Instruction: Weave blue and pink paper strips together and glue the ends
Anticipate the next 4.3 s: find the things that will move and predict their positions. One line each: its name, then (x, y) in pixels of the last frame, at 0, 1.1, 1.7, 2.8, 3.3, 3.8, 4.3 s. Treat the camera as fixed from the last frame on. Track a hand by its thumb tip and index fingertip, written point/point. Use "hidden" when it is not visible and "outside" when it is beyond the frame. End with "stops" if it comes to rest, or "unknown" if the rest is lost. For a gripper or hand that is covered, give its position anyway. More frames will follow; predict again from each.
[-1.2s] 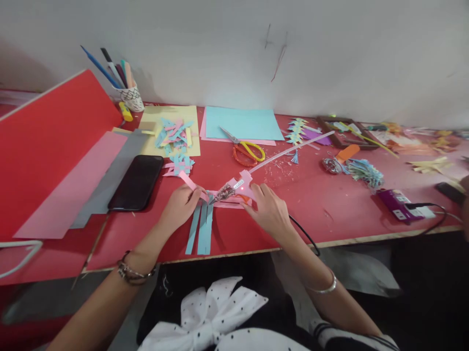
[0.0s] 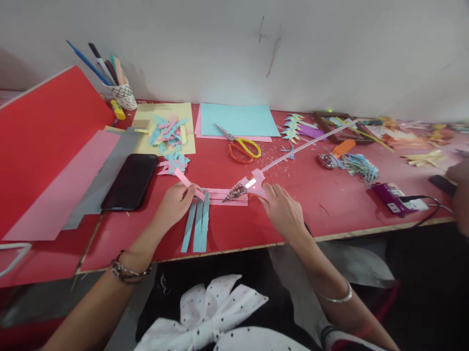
pink hot glue gun: (250, 185) (266, 187) (257, 185) (265, 183) (256, 184) (270, 184) (289, 166)
right hand: (261, 198)/(260, 189) (273, 202)/(276, 190) (267, 200)/(269, 188) (274, 197)/(277, 185) (266, 197)/(266, 186) (280, 199)/(280, 187) (287, 184)/(295, 170)

